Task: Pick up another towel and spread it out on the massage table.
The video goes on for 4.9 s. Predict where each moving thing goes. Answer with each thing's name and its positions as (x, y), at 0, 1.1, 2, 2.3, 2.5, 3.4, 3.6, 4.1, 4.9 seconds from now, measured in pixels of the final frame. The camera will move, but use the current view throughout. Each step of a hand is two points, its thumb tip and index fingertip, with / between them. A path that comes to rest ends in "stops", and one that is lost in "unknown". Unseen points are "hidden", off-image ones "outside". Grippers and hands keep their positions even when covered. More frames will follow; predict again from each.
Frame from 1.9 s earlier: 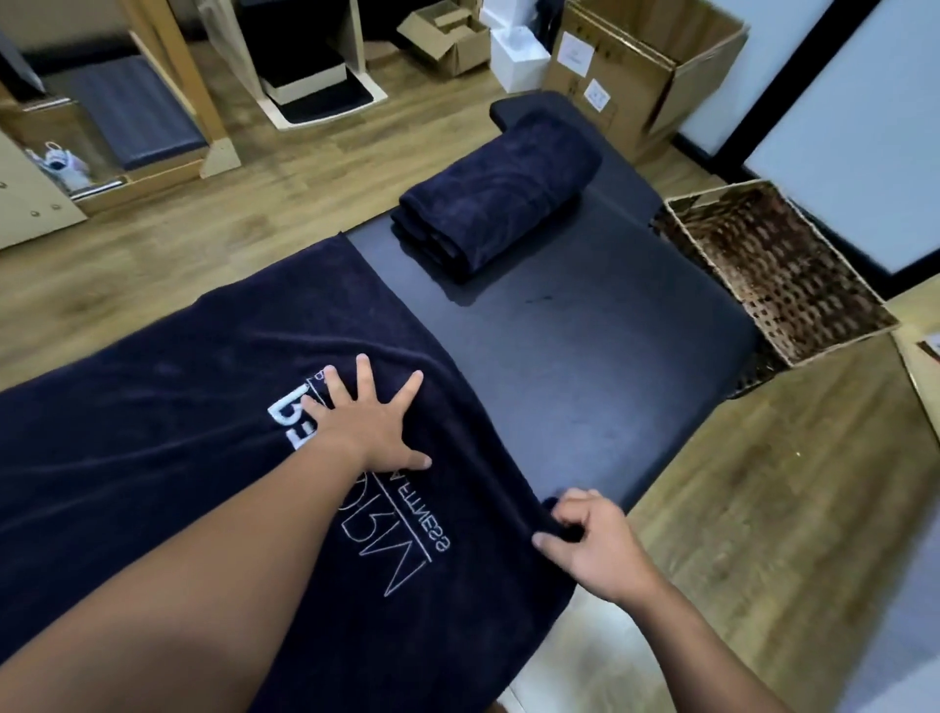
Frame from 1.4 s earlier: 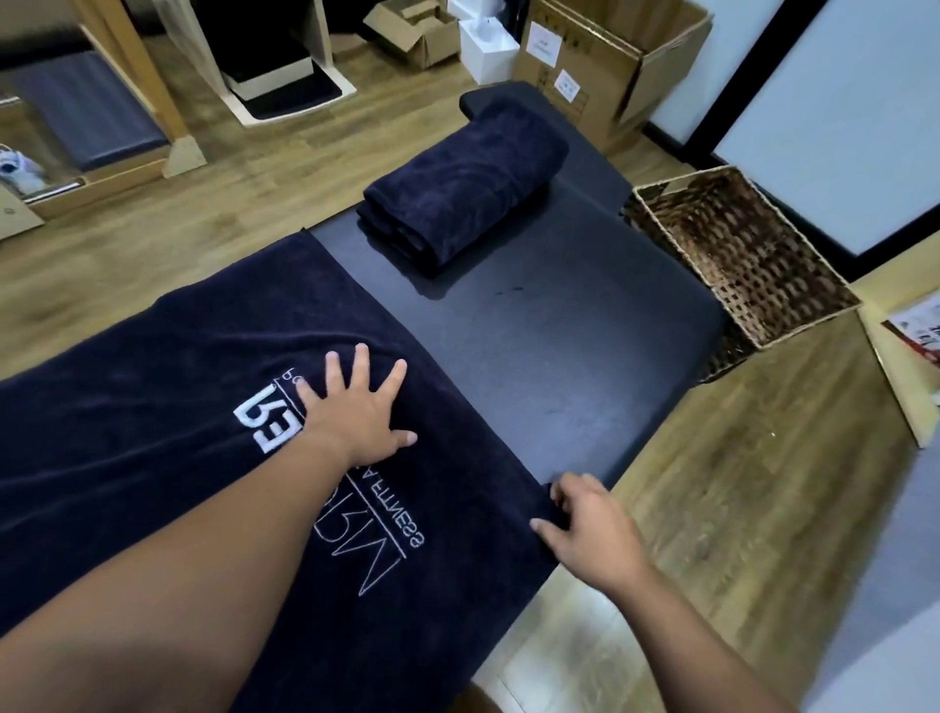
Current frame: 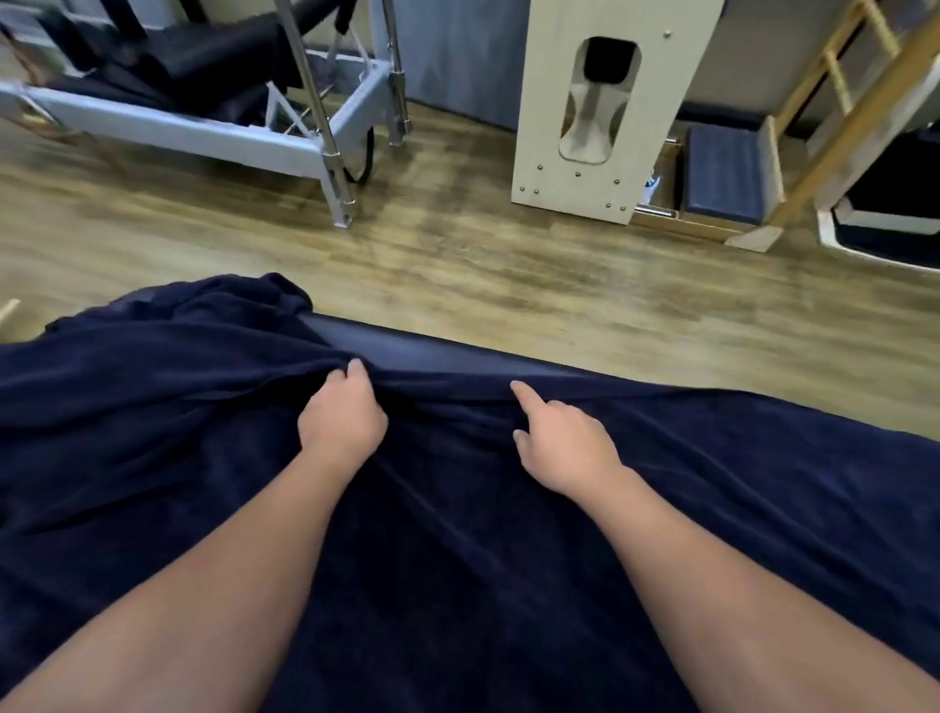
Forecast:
navy towel with white logo: (485, 515) (555, 565) (220, 570) (220, 600) (271, 617) (255, 651) (251, 660) (312, 693) outside
left hand: (364, 398)/(351, 356) (244, 579)/(257, 533) outside (35, 287)/(43, 271) (60, 338)/(110, 284) (79, 391)/(157, 370) (97, 382)/(187, 368) (197, 396)/(189, 353) (335, 603)/(451, 664)
right hand: (518, 431)/(521, 386) (431, 613)/(449, 544) outside (32, 638)/(61, 609) (63, 605)/(97, 597) (48, 536)/(54, 493) outside (135, 551)/(151, 550) outside/(285, 705)

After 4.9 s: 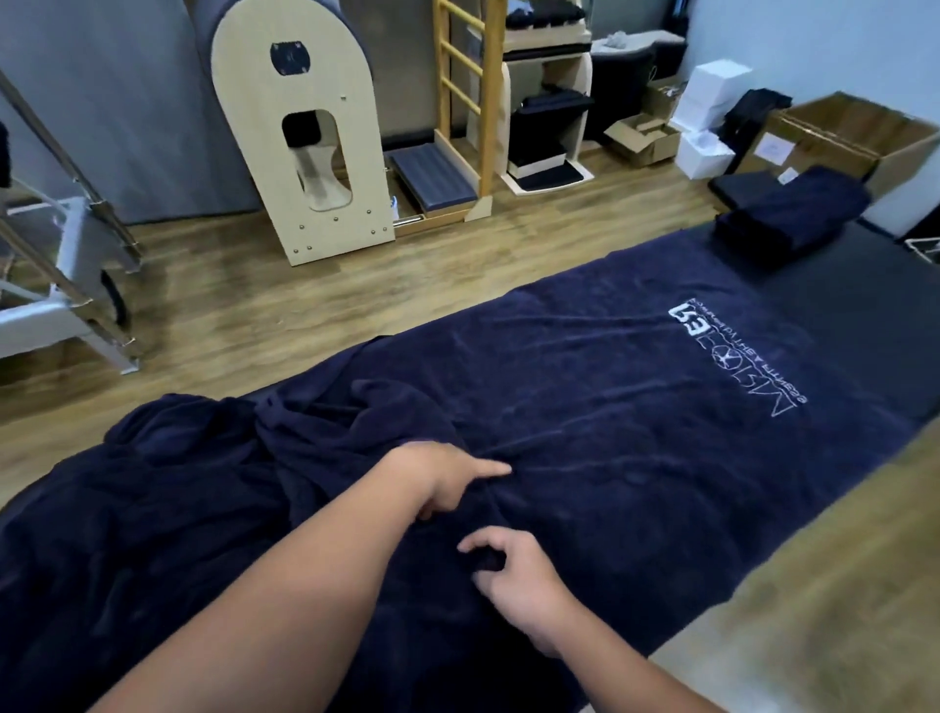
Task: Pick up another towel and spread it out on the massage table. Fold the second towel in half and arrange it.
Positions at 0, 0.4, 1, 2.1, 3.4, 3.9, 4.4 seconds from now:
navy towel with white logo: (587, 441) (589, 451) (607, 457) (725, 371) (735, 369) (748, 379) (759, 381)
left hand: (437, 486)/(516, 464) (454, 466)/(451, 457) (521, 370)/(490, 318) (725, 301)/(666, 240) (724, 433)/(697, 400) (676, 490)/(670, 519) (710, 505)/(695, 515)
right hand: (477, 582)/(454, 555) (486, 657)/(462, 604) (667, 583)/(631, 504) (844, 437)/(829, 387) (803, 448)/(768, 399) (776, 500)/(732, 455) (768, 505)/(729, 460)

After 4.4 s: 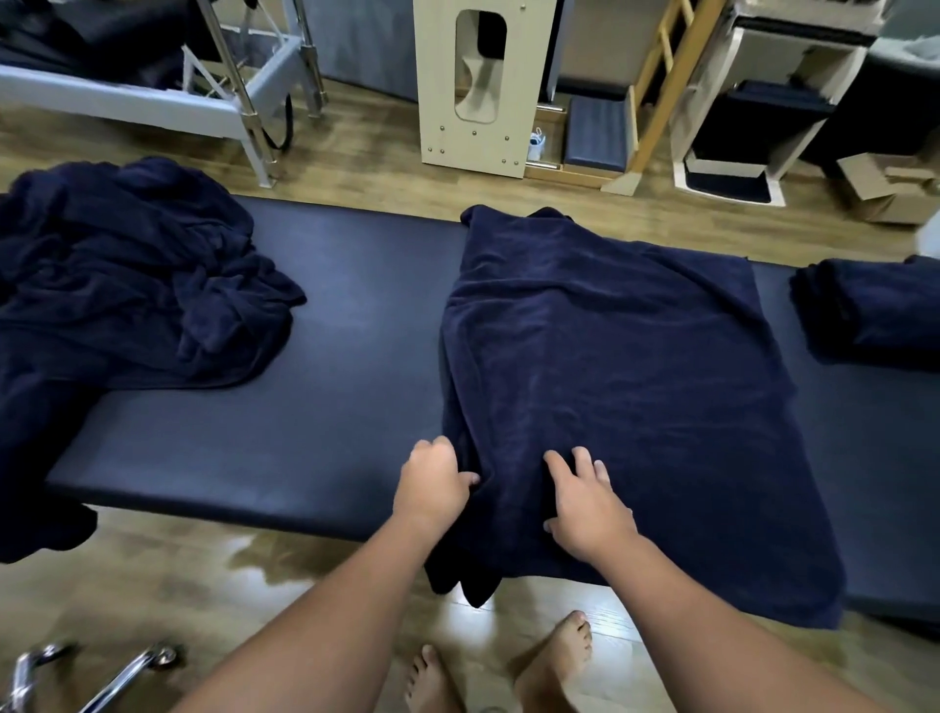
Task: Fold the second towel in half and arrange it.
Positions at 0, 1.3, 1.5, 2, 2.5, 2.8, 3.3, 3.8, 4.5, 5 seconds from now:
navy towel with white logo: (624, 404) (605, 420) (593, 426) (589, 420) (582, 425) (584, 419) (581, 411) (593, 386) (604, 350) (593, 338)
left hand: (477, 473)/(451, 468) (355, 490)/(355, 507) (307, 472)/(315, 471) (354, 555)/(356, 505) (285, 555)/(305, 539) (377, 561)/(360, 532) (442, 483)/(440, 478) (557, 386)/(567, 340) (593, 368)/(603, 295) (536, 235)/(529, 230)
right hand: (551, 524)/(547, 462) (523, 577)/(537, 511) (543, 574)/(547, 529) (554, 592)/(564, 576) (580, 617)/(566, 600) (623, 608)/(619, 582) (648, 560)/(660, 545) (665, 387)/(671, 379) (652, 266)/(650, 261) (638, 259)/(640, 247)

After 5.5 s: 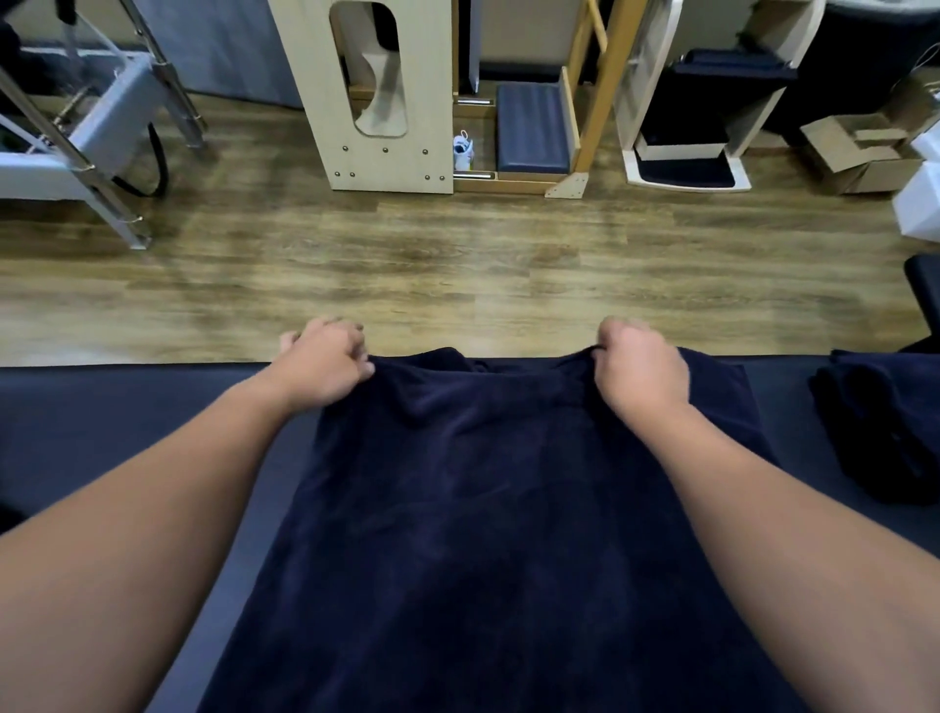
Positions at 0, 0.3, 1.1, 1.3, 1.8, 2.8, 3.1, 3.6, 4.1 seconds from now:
navy towel with white logo: (507, 544) (507, 541) (470, 530) (470, 535) (464, 548) (452, 583) (456, 600) (460, 645) outside
left hand: (379, 372)/(359, 374) (320, 412)/(337, 395) (258, 328)/(236, 317) (212, 309)/(218, 294) (209, 398)/(195, 395) (140, 576)/(137, 605) (195, 680)/(142, 703) outside outside
right hand: (606, 345)/(610, 350) (573, 374)/(572, 356) (515, 440)/(505, 370) (513, 440)/(502, 370) (430, 454)/(435, 393) (392, 496)/(382, 439) outside/(279, 647) outside/(260, 703) outside

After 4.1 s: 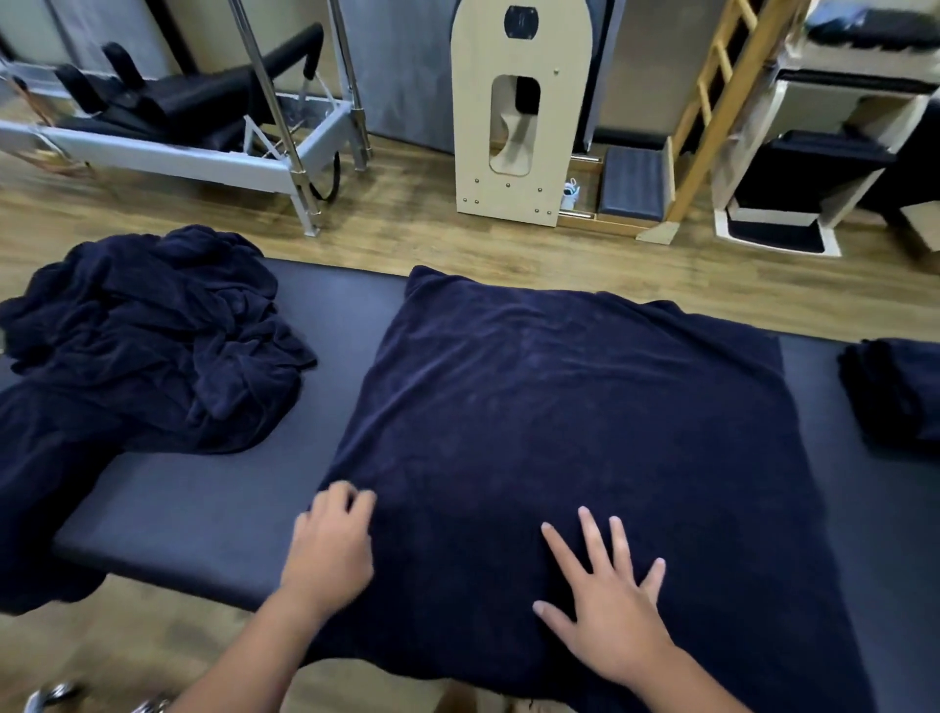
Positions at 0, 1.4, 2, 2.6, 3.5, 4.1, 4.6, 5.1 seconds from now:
navy towel with white logo: (580, 470) (560, 542) (582, 447) (571, 452) (562, 508) (571, 497) (579, 493) (583, 491)
left hand: (358, 555)/(363, 517) (371, 703)/(355, 653) (434, 423)/(439, 404) (460, 525)/(456, 516) (368, 461)/(370, 458) (429, 399)/(416, 367) (468, 387)/(476, 386) (526, 373)/(516, 372)
right hand: (536, 600)/(553, 521) outside/(752, 700) (740, 462)/(725, 440) (722, 636)/(709, 600) (788, 563)/(769, 539) (782, 417)/(780, 411) (761, 435)/(758, 430) (736, 406)/(749, 400)

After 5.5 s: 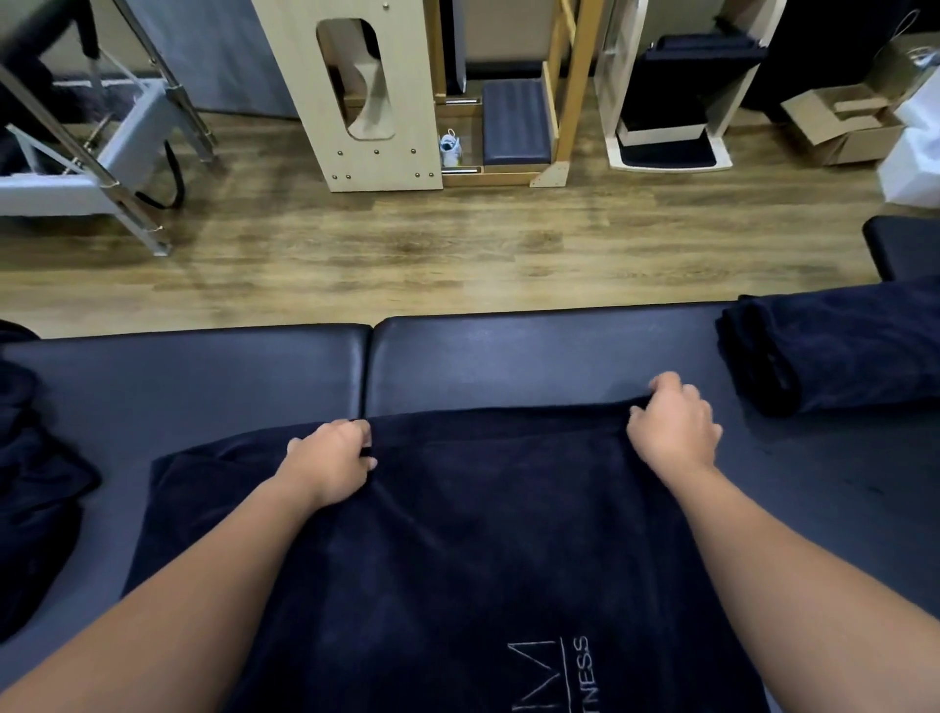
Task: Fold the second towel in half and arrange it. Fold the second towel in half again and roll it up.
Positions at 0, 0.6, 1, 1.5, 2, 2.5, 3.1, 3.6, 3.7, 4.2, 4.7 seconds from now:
navy towel with white logo: (441, 566) (417, 568) (378, 572) (377, 565) (376, 571) (354, 588) (363, 619) (362, 619) (361, 617) (376, 599) (399, 597)
left hand: (373, 454)/(364, 449) (206, 495)/(206, 465) (175, 475)/(154, 469) (159, 477)/(147, 479) (155, 614)/(102, 620) outside outside outside/(182, 708) outside/(239, 699) outside/(389, 680) (473, 661)/(485, 592)
right hand: (646, 408)/(655, 393) (457, 459)/(465, 440) (511, 483)/(507, 470) (511, 424)/(513, 410) (277, 566)/(284, 523) (209, 670)/(231, 581) outside (461, 707)/(496, 682) (473, 706)/(514, 692) (636, 694)/(670, 688) (681, 611)/(694, 608)

